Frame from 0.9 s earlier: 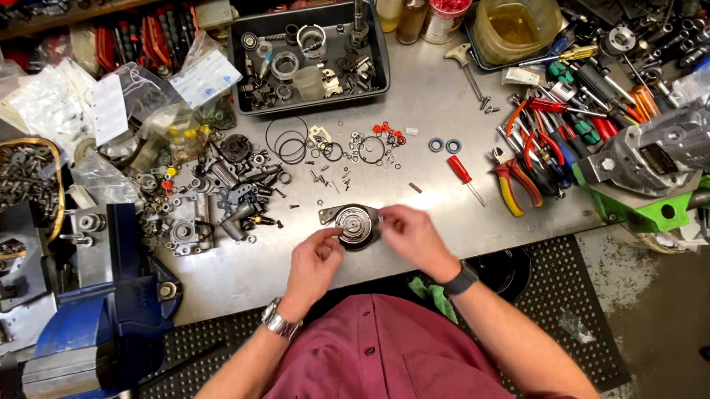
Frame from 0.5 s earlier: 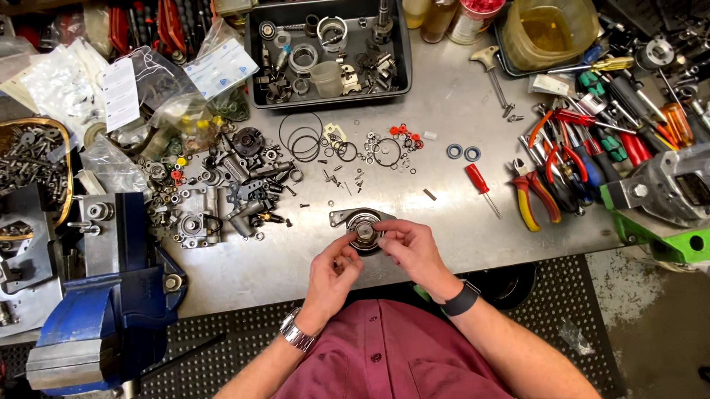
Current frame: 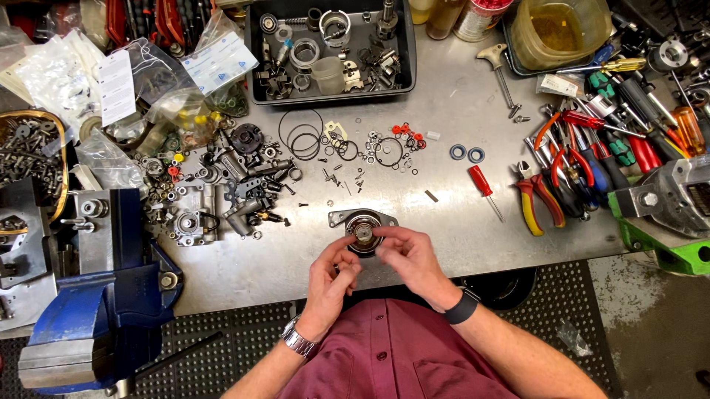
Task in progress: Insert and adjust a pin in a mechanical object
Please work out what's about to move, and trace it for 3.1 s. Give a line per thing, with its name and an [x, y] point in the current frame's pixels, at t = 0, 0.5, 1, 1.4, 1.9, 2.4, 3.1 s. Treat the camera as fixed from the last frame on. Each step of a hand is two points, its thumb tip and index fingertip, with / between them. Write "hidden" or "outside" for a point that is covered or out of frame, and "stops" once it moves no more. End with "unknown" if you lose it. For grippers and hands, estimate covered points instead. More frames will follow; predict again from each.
left hand: [357, 268]/[358, 239] [357, 269]/[356, 237] [359, 268]/[356, 237] [359, 272]/[354, 237] [356, 265]/[348, 239] [341, 263]/[330, 238] [332, 255]/[328, 236]
right hand: [380, 249]/[373, 233] [381, 254]/[372, 233] [380, 258]/[372, 233] [378, 262]/[369, 236] [366, 243]/[355, 222] [365, 242]/[364, 233] [428, 269]/[447, 276]

